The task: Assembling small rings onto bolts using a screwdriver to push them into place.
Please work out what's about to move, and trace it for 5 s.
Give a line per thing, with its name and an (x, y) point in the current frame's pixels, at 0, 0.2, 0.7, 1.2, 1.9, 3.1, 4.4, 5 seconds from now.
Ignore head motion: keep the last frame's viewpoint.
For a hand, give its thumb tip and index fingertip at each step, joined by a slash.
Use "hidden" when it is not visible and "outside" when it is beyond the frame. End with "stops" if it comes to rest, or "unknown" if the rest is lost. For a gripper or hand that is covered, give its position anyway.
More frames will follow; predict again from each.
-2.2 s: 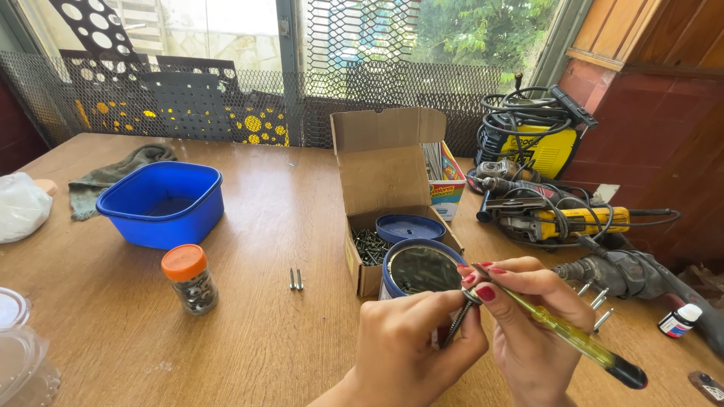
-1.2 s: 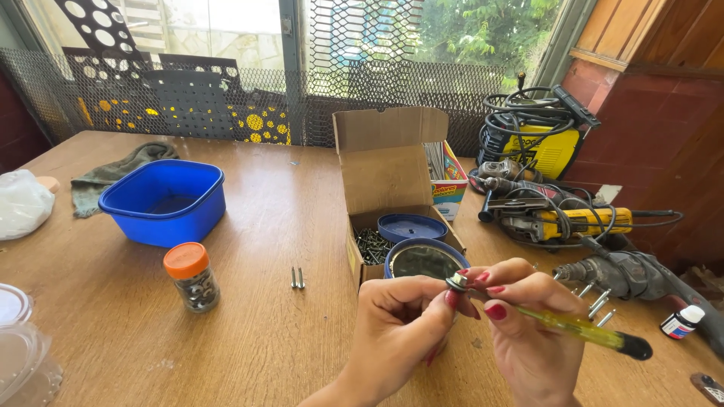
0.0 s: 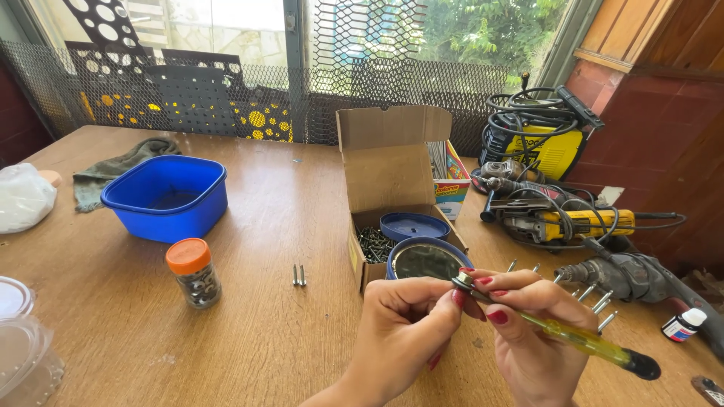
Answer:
yellow-handled screwdriver: (572, 336) (575, 338) (580, 336) (580, 333) (582, 336) (574, 333) (569, 358) (572, 358)
right hand: (497, 312)/(500, 305) (494, 308)/(501, 308) (499, 307)/(502, 306) (496, 305)/(500, 304) (500, 304)/(508, 303) (503, 301)/(496, 286) (500, 324)/(515, 321) (498, 325)/(515, 320)

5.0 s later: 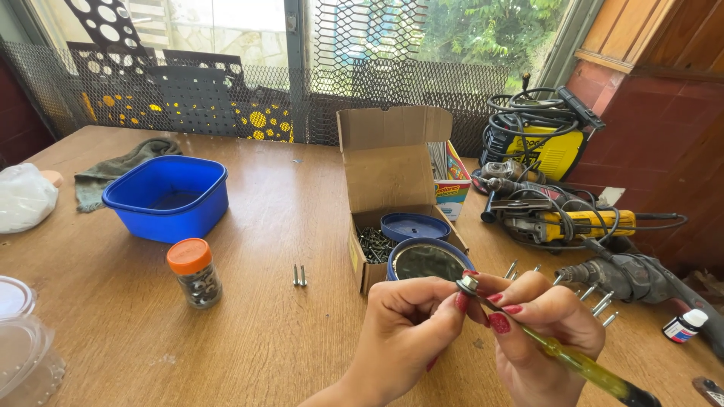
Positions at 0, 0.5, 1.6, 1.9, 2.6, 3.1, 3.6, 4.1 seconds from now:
left hand: (465, 295)/(485, 315) (465, 299)/(483, 311) (465, 300)/(446, 331) (465, 301)/(445, 329) (476, 298)/(456, 303) (461, 292)/(472, 332) stops
right hand: (499, 326)/(515, 320) (494, 320)/(511, 321) (486, 320)/(504, 322) (487, 322)/(504, 322) (486, 316)/(501, 320) (498, 326)/(513, 326) stops

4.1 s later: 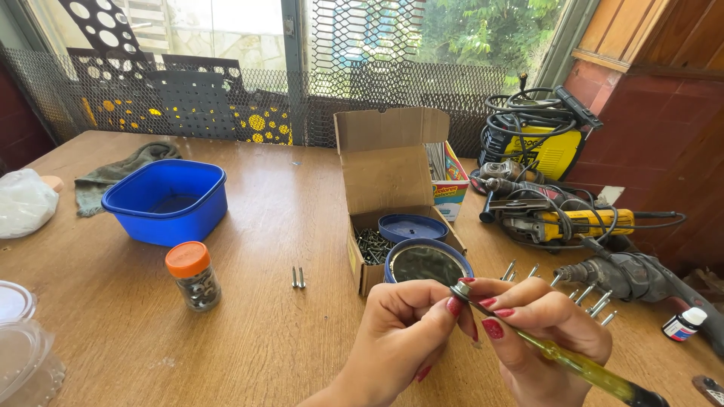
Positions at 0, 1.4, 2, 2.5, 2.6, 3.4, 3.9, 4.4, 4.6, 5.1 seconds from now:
yellow-handled screwdriver: (576, 363) (569, 361) (573, 373) (578, 382) (579, 382) (582, 386) (582, 385) (574, 382) (590, 367) (594, 358)
hex-head bolt with washer ring: (448, 310) (455, 295) (440, 330) (442, 334) (444, 333) (446, 335) (448, 334) (459, 316) (450, 327) (468, 338)
left hand: (459, 298)/(470, 333) (475, 307)/(448, 280) (456, 299)/(467, 345) (457, 300)/(461, 349) (459, 301)/(463, 348) (460, 302)/(467, 353) (462, 302)/(468, 351) (465, 304)/(478, 339) (462, 294)/(476, 345) (478, 314)/(507, 357)
right hand: (493, 325)/(508, 326) (475, 308)/(484, 309) (496, 333)/(512, 333) (496, 338)/(510, 337) (497, 337)/(512, 338) (500, 340)/(516, 345) (503, 341)/(513, 341) (497, 339)/(507, 336) (508, 333)/(522, 331) (508, 318)/(522, 320)

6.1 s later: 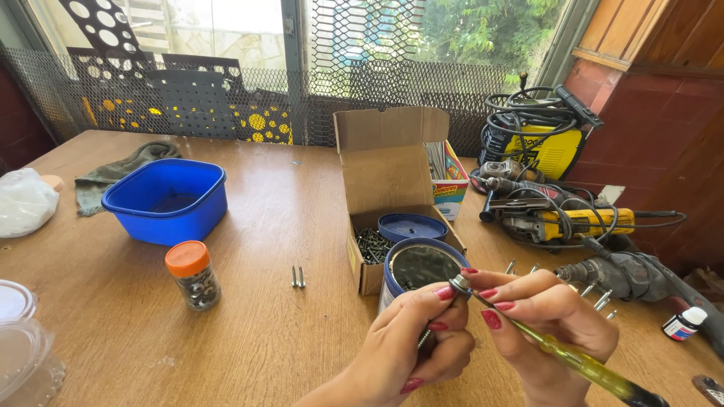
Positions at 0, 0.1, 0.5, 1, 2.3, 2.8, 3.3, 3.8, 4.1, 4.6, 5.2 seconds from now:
yellow-handled screwdriver: (574, 358) (571, 360) (569, 364) (574, 365) (566, 360) (570, 352) (580, 367) (583, 367) (584, 366) (587, 366) (577, 364)
left hand: (448, 289)/(437, 334) (446, 290)/(436, 334) (445, 289)/(433, 337) (450, 289)/(437, 339) (454, 290)/(483, 313) (455, 294)/(456, 334) (453, 298)/(438, 346) (451, 297)/(442, 347) stops
right hand: (489, 316)/(506, 317) (489, 320)/(505, 319) (491, 324)/(505, 322) (494, 325)/(506, 323) (482, 322)/(498, 317) (484, 320)/(501, 316) (497, 328)/(514, 330) (499, 330)/(512, 331) (502, 331)/(514, 330) (504, 331)/(515, 329) (495, 327)/(507, 325)

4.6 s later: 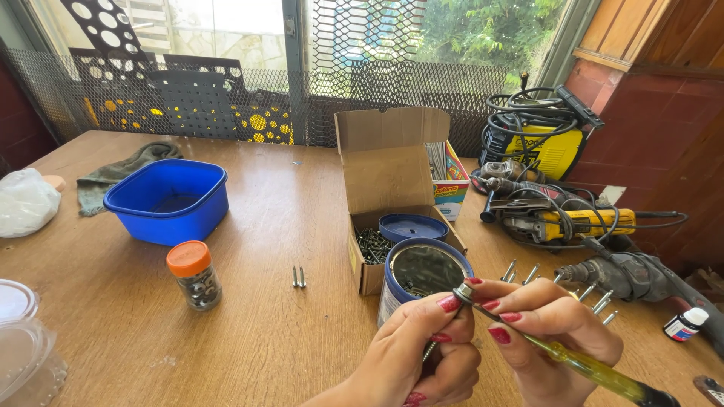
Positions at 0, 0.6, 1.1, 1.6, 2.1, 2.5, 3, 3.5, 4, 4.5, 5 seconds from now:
yellow-handled screwdriver: (585, 365) (575, 364) (568, 360) (569, 361) (583, 315) (582, 321) (588, 321) (598, 322) (587, 322) (584, 324) (578, 320)
hex-head bolt with washer ring: (445, 323) (449, 309) (449, 302) (451, 303) (452, 313) (452, 328) (459, 326) (471, 321) (453, 330) (449, 323) (448, 316)
left hand: (453, 297)/(447, 344) (453, 295)/(445, 343) (455, 295)/(465, 328) (458, 303)/(456, 325) (458, 291)/(452, 337) (464, 300)/(455, 347) (469, 306)/(459, 350) (483, 309)/(487, 342) (464, 302)/(454, 349) (459, 296)/(450, 345) (456, 292)/(447, 336)
right hand: (502, 330)/(514, 329) (493, 327)/(505, 324) (486, 324)/(498, 321) (488, 326)/(499, 323) (523, 308)/(529, 307) (507, 317)/(518, 315) (508, 322)/(519, 318) (516, 306)/(528, 299) (514, 317)/(517, 313) (506, 315)/(516, 312) (498, 306)/(508, 305)

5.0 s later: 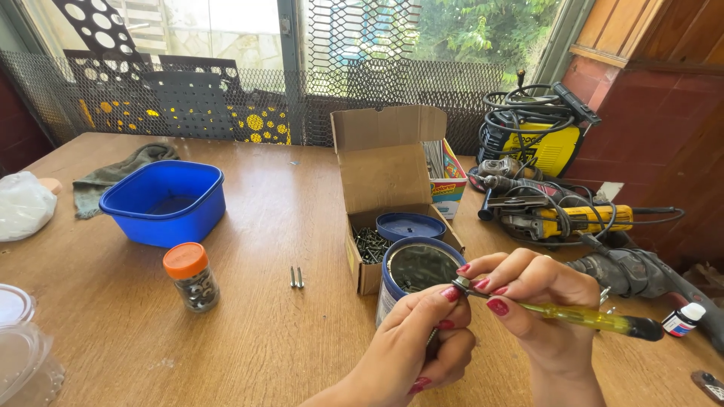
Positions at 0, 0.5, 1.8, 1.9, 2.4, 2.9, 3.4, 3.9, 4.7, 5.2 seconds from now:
yellow-handled screwdriver: (576, 315) (568, 308) (573, 319) (571, 319) (562, 314) (556, 308) (556, 304) (556, 302) (580, 285) (547, 299)
hex-head bolt with washer ring: (446, 313) (448, 308) (437, 314) (434, 316) (430, 315) (447, 311) (435, 314) (442, 315) (421, 293) (450, 295)
left hand: (454, 289)/(446, 334) (453, 285)/(447, 330) (458, 314)/(462, 334) (453, 314)/(465, 332) (451, 316)/(426, 338) (456, 313)/(438, 327) (449, 317)/(432, 330) (453, 316)/(436, 330) (431, 268)/(438, 306) (457, 274)/(446, 308)
right hand: (496, 302)/(506, 301) (489, 299)/(499, 296) (494, 312)/(504, 308) (494, 317)/(504, 310) (477, 313)/(494, 312) (470, 299)/(484, 301) (483, 309)/(496, 306) (482, 308)/(496, 306) (525, 238)/(486, 231) (474, 281)/(512, 280)

